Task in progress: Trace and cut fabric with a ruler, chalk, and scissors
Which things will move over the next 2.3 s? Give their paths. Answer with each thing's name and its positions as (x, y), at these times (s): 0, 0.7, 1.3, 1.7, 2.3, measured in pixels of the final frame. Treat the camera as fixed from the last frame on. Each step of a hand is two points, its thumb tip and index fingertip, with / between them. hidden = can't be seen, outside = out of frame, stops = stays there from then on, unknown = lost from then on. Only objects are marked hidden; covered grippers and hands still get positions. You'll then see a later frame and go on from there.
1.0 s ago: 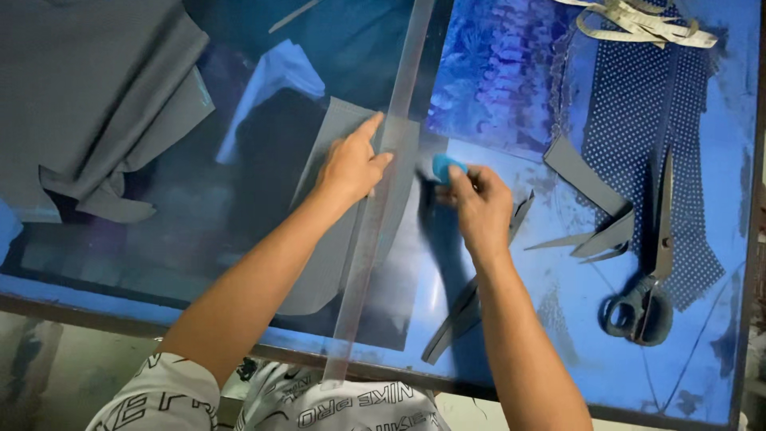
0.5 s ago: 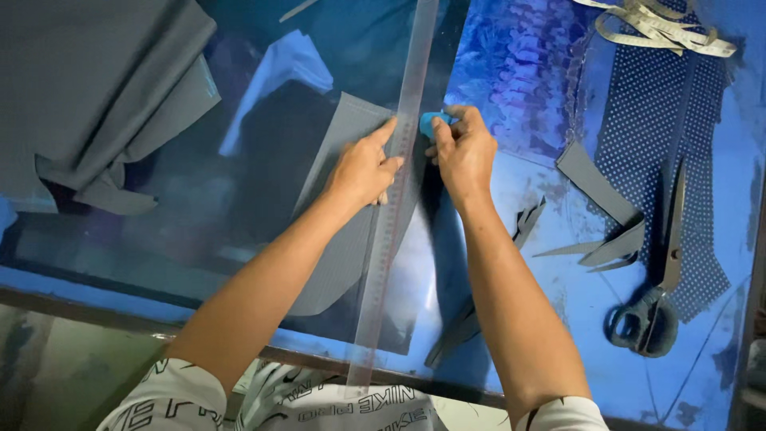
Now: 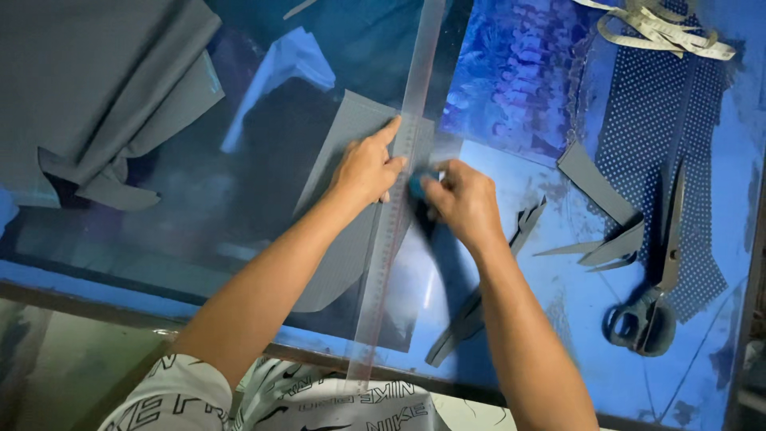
long clear ruler: (393, 192) (393, 190) (390, 193) (386, 206) (383, 218)
blue tailor's chalk: (421, 186) (437, 167) (436, 146) (425, 199) (400, 258)
left hand: (399, 159)/(395, 123) (397, 159)/(396, 123) (395, 161)/(395, 125) (397, 179)/(401, 140) (388, 201)/(389, 166)
right hand: (425, 180)/(430, 170) (436, 164)/(444, 157) (436, 143)/(445, 137) (424, 194)/(431, 187) (403, 257)/(406, 251)

